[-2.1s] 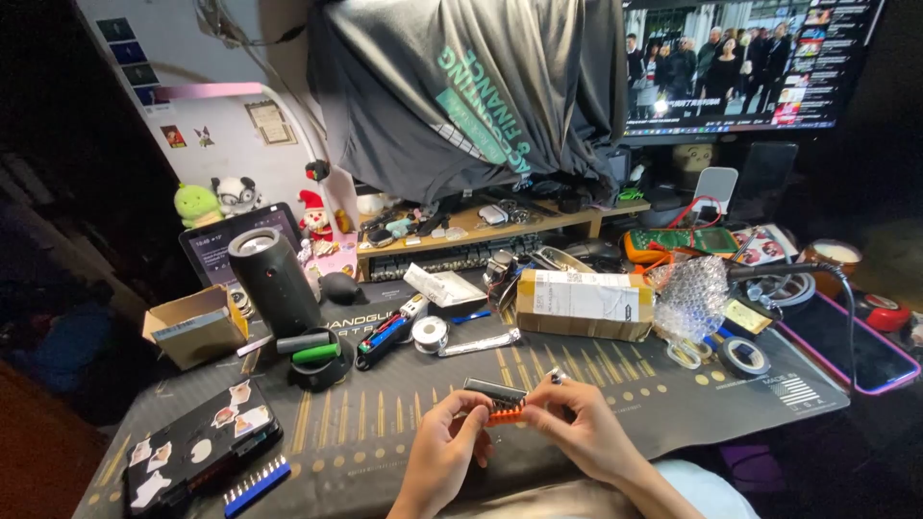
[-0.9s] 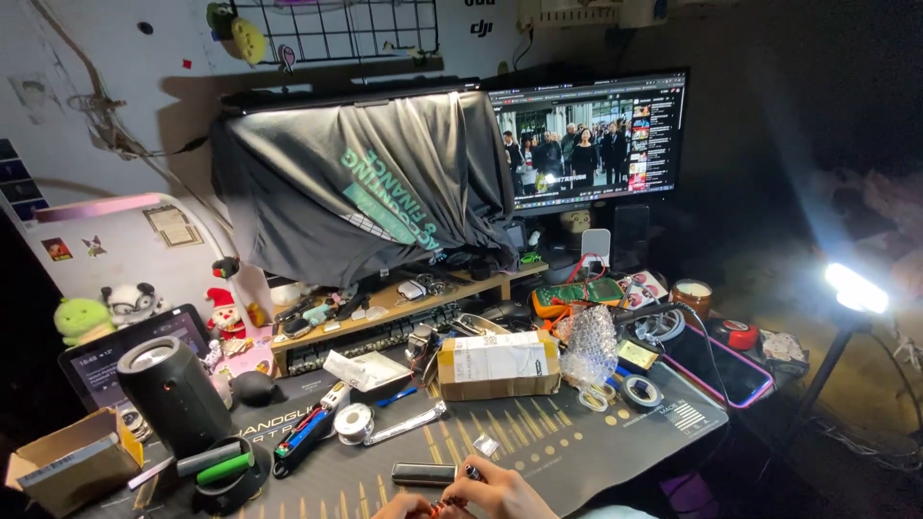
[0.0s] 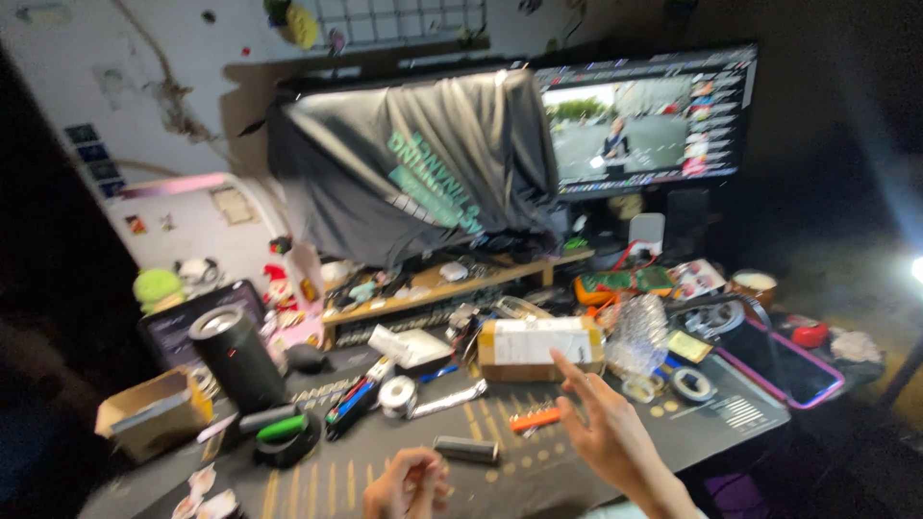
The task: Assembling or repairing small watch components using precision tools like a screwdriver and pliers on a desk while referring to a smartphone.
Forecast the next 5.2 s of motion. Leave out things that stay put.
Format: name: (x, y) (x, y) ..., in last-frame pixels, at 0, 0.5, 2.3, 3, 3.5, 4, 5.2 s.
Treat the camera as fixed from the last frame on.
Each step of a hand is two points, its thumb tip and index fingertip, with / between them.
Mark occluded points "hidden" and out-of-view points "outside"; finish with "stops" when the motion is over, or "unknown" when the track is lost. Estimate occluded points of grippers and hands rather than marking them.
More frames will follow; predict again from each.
orange and black precision screwdriver: (575, 407) (513, 482) (519, 494) (520, 495) (558, 430) (543, 430) (550, 459)
small dark metal rectangular device: (466, 448) (466, 448) (466, 448) (466, 448) (466, 448) (466, 453) outside
left hand: (436, 464)/(439, 466) (478, 465)/(485, 464) (479, 500)/(473, 478) (485, 478)/(489, 477) (467, 460)/(455, 427) (454, 461)/(440, 437) outside/(506, 508)
right hand: (556, 407)/(554, 354) (502, 493)/(479, 423) (490, 501)/(471, 476) (501, 508)/(506, 476) (551, 431)/(569, 397) (522, 442)/(537, 396) (529, 475)/(586, 416)

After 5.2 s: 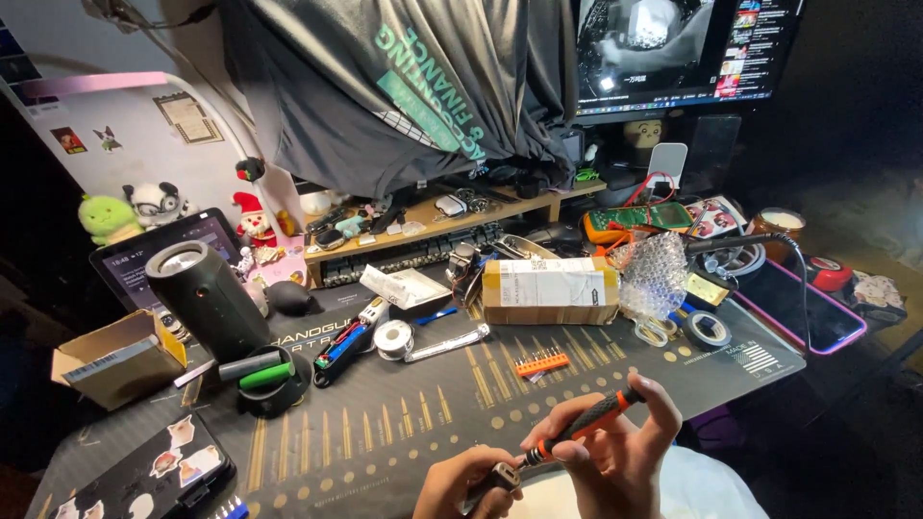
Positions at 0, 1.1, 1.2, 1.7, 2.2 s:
orange and black precision screwdriver: (581, 425) (565, 440) (566, 436) (563, 437) (563, 429)
right hand: (558, 443)/(624, 378) (536, 469)/(607, 404) (542, 465)/(599, 396) (556, 467)/(595, 399) (551, 457)/(591, 385)

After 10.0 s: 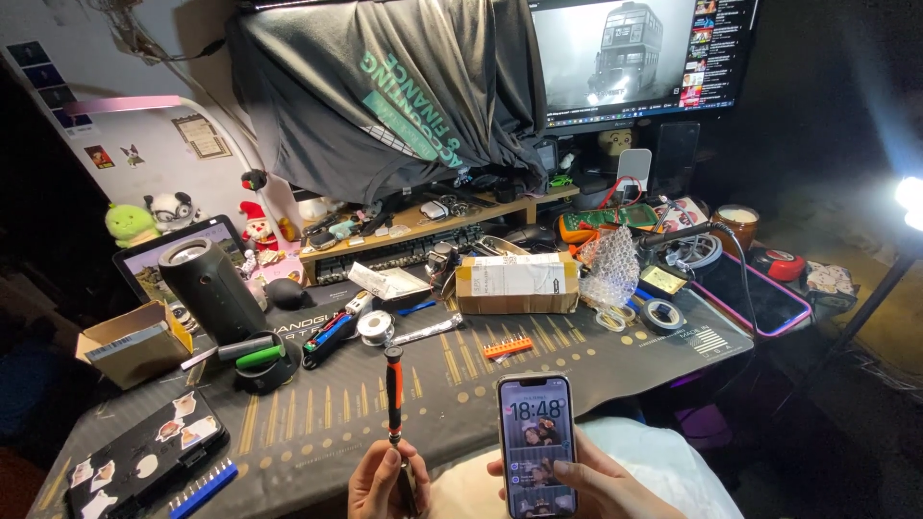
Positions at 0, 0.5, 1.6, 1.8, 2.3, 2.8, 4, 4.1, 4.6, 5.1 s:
right hand: (549, 459)/(519, 431) (552, 452)/(523, 423) (563, 423)/(517, 433) (561, 420)/(517, 439) (570, 425)/(523, 430) (562, 432)/(535, 408) (557, 466)/(536, 415) (555, 462)/(536, 414) (557, 457)/(538, 413) (567, 443)/(538, 415)

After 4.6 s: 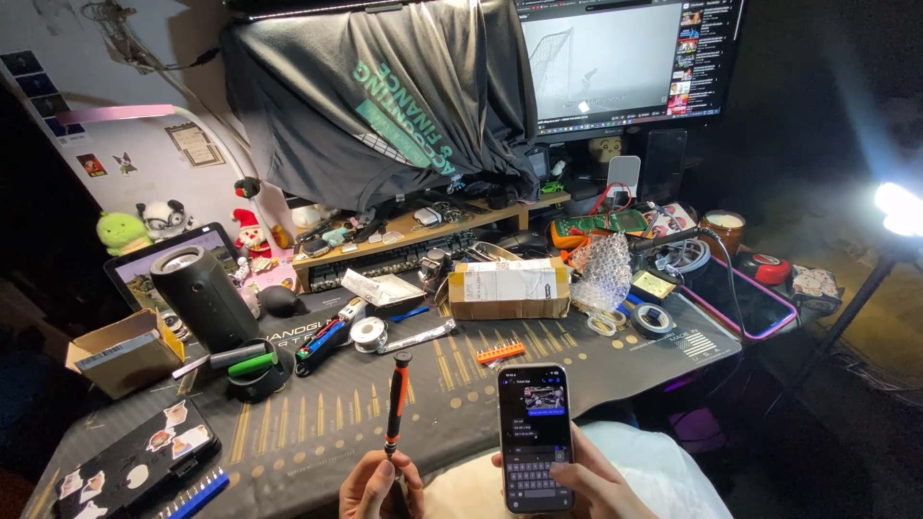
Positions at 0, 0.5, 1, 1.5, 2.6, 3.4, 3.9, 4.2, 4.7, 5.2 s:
right hand: (549, 460)/(531, 416) (559, 446)/(531, 419) (533, 477)/(531, 424) (546, 475)/(532, 421) (531, 479)/(532, 417) (561, 452)/(532, 414) (562, 470)/(535, 413) (557, 445)/(533, 416) stops

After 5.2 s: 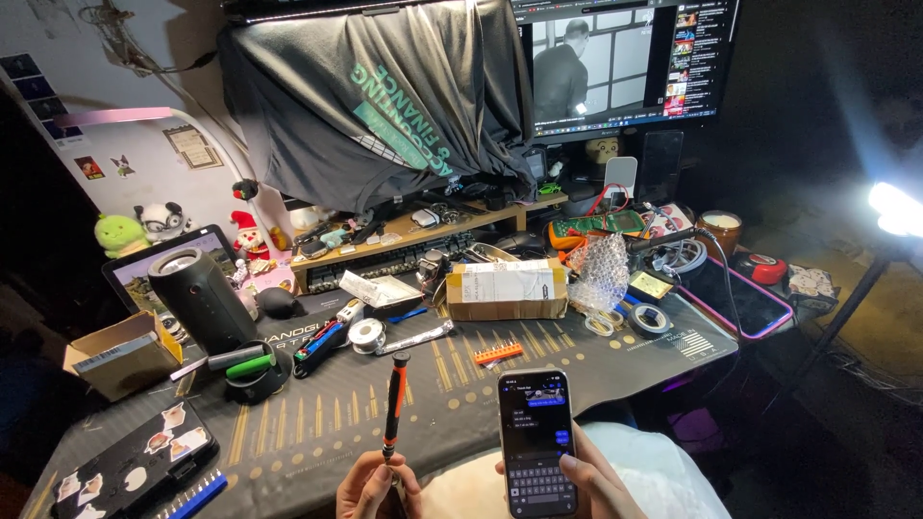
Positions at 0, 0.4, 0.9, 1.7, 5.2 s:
right hand: (560, 446)/(534, 418) (559, 435)/(535, 422) (554, 433)/(534, 426) (571, 426)/(526, 426) unknown

